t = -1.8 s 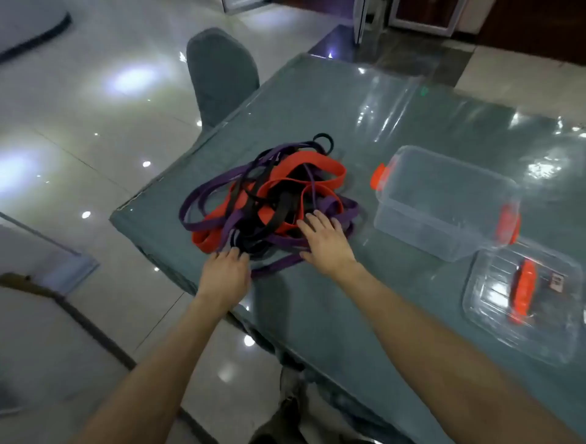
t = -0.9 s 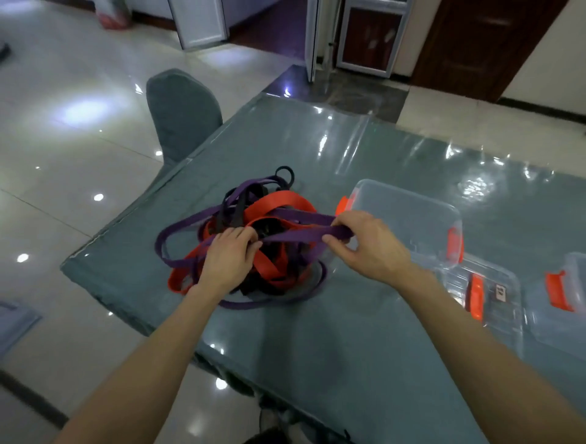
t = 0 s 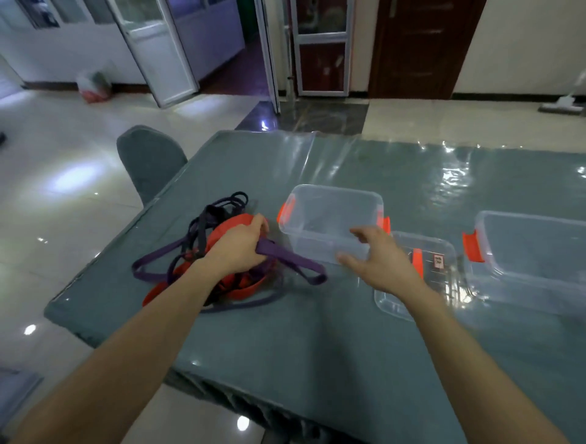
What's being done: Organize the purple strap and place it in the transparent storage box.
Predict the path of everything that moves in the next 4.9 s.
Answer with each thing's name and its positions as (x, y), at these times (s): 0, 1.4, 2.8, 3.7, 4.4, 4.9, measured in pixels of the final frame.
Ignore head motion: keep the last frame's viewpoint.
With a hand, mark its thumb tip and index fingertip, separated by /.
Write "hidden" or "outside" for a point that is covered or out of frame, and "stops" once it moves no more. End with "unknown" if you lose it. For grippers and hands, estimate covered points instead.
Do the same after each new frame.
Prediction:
purple resistance band: (279, 255) (242, 195) (351, 256) (234, 173) (229, 152) (202, 128)
left hand: (266, 254)/(263, 234) (210, 177)/(197, 182) (292, 257)/(299, 253) (229, 243)/(232, 229) (207, 226)/(206, 179) (202, 134)/(201, 130)
right hand: (338, 258)/(352, 232) (258, 172)/(254, 181) (398, 244)/(397, 269) (217, 153)/(226, 169) (219, 122)/(221, 135) (223, 156)/(232, 143)

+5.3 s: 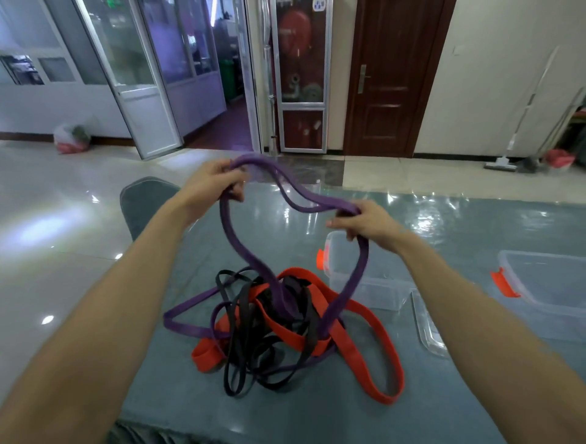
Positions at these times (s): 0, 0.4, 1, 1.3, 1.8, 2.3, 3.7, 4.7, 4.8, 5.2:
purple resistance band: (288, 188) (327, 176) (469, 209) (498, 273) (542, 243) (469, 256) (445, 299) (441, 354) (439, 353) (449, 346)
left hand: (251, 177)/(247, 177) (316, 205)/(313, 197) (510, 133)/(520, 114) (529, 162)/(520, 146) outside (497, 136)/(500, 140) (436, 299)/(433, 300) (391, 299)/(397, 292) (393, 303)/(401, 297) (402, 299)/(406, 287)
right hand: (325, 229)/(336, 226) (344, 181)/(351, 175) (464, 254)/(443, 245) (512, 239)/(500, 236) (514, 269)/(514, 227) (443, 302)/(440, 291) (466, 316)/(481, 316) (440, 341)/(468, 328) (440, 340)/(467, 332) (453, 345)/(469, 342)

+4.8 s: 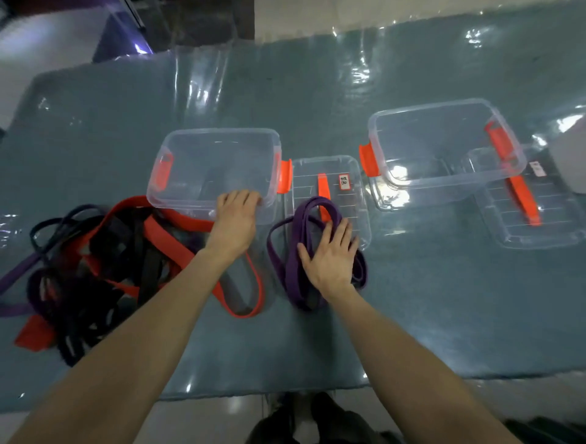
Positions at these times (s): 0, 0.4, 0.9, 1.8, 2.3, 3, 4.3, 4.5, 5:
purple resistance band: (23, 284) (23, 284) (23, 284) (76, 279) (42, 294) outside (8, 296) (6, 307) outside
red resistance band: (160, 245) (160, 245) (160, 245) (160, 245) (160, 245) (160, 245) (129, 241) (130, 254) (130, 254)
left hand: (244, 217)/(254, 207) (250, 211)/(258, 193) (100, 298)/(97, 281) (40, 257)/(56, 273) (26, 280)/(30, 283) outside outside (50, 292)/(71, 267) (80, 285)/(76, 284)
right hand: (302, 243)/(335, 223) (303, 252)/(327, 240) (183, 286)/(194, 271) (87, 301)/(100, 265) (66, 267)/(96, 254) outside (120, 236)/(134, 231) (116, 248)/(122, 220) (117, 278)/(131, 262)

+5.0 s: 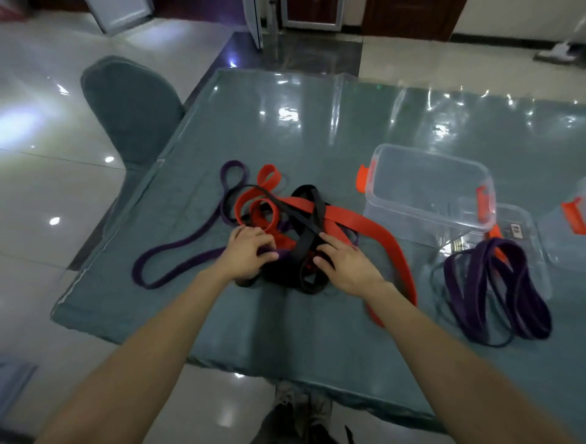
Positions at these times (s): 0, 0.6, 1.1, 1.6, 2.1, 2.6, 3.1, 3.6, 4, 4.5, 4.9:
purple resistance band: (197, 247) (224, 127) (119, 125) (187, 130) (256, 124) (225, 53) (189, 92) (183, 104) (234, 130) (257, 131) (274, 120)
red resistance band: (320, 224) (320, 224) (320, 224) (320, 224) (320, 224) (320, 224) (320, 224) (320, 224) (320, 224) (320, 224) (264, 216)
tangled black resistance bands: (298, 243) (298, 243) (298, 243) (298, 243) (298, 243) (298, 243) (298, 243) (298, 243) (298, 243) (262, 267) (242, 237)
left hand: (277, 254)/(271, 252) outside outside (207, 205)/(217, 169) (257, 138)/(253, 159) outside outside outside (214, 197)/(218, 192) (248, 212)/(236, 194) (152, 102)/(171, 89)
right hand: (316, 258)/(318, 248) (268, 161)/(296, 131) (203, 201)/(208, 205) (196, 45)/(184, 70) (336, 83)/(353, 102) (218, 145)/(231, 124) (190, 196)/(204, 168) (205, 184)/(211, 186) (238, 84)/(233, 93) (286, 79)/(274, 96) (291, 76)/(290, 93)

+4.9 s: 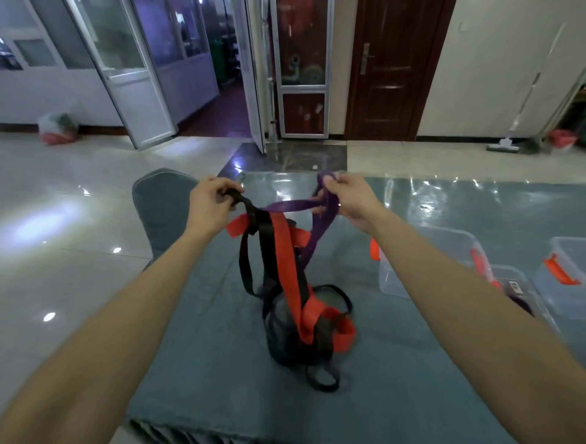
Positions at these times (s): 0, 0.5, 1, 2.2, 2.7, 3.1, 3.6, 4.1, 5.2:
purple resistance band: (316, 209) (317, 267) (334, 282) (326, 298) (334, 296) (330, 287) (335, 275) (330, 301) (453, 257)
red resistance band: (298, 284) (295, 306) (304, 295) (252, 316) (247, 333) (244, 327) (256, 292) (244, 267) (251, 268)
tangled black resistance bands: (284, 302) (289, 329) (299, 322) (248, 316) (237, 317) (250, 304) (250, 287) (234, 273) (229, 283)
left hand: (227, 202)/(242, 193) (279, 303)/(257, 295) (275, 282)/(276, 273) (218, 324)/(231, 295) (246, 318)/(235, 309) (255, 299)/(245, 248) (275, 249)/(280, 228) (225, 207)/(228, 202) (415, 315)/(410, 298)
right hand: (325, 181)/(323, 191) (320, 242)/(318, 245) (351, 270)/(348, 270) (341, 309)/(346, 323) (286, 285)/(294, 278) (315, 259)/(318, 260) (355, 235)/(359, 247) (364, 266)/(371, 281) (575, 190)/(566, 191)

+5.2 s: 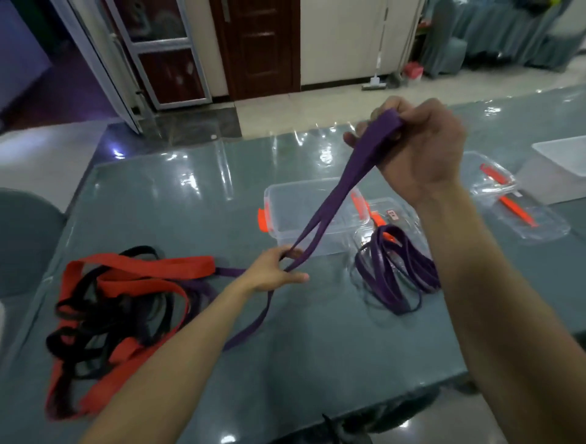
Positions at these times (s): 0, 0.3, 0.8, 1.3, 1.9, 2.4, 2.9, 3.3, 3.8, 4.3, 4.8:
purple resistance band: (320, 215) (321, 238) (346, 212) (330, 178) (324, 178) (375, 203) (381, 227) (432, 249) (408, 259) (398, 257) (398, 257)
left hand: (308, 279)/(302, 262) (317, 248)/(303, 243) (333, 235)/(328, 205) (297, 185)/(293, 172) (305, 188)/(299, 182) (394, 108)/(399, 112) (282, 218)/(270, 222) (416, 244)/(413, 227) (414, 230)/(376, 221) (391, 276)/(373, 264) (241, 332)/(230, 320)
right hand: (397, 121)/(389, 124) (418, 190)/(410, 181) (351, 227)/(355, 223) (356, 190)/(337, 170) (339, 194)/(333, 188) (344, 249)/(346, 219) (406, 241)/(405, 234) (437, 237)/(434, 226) (415, 222)/(419, 212) (405, 271)/(415, 244) (300, 297)/(301, 293)

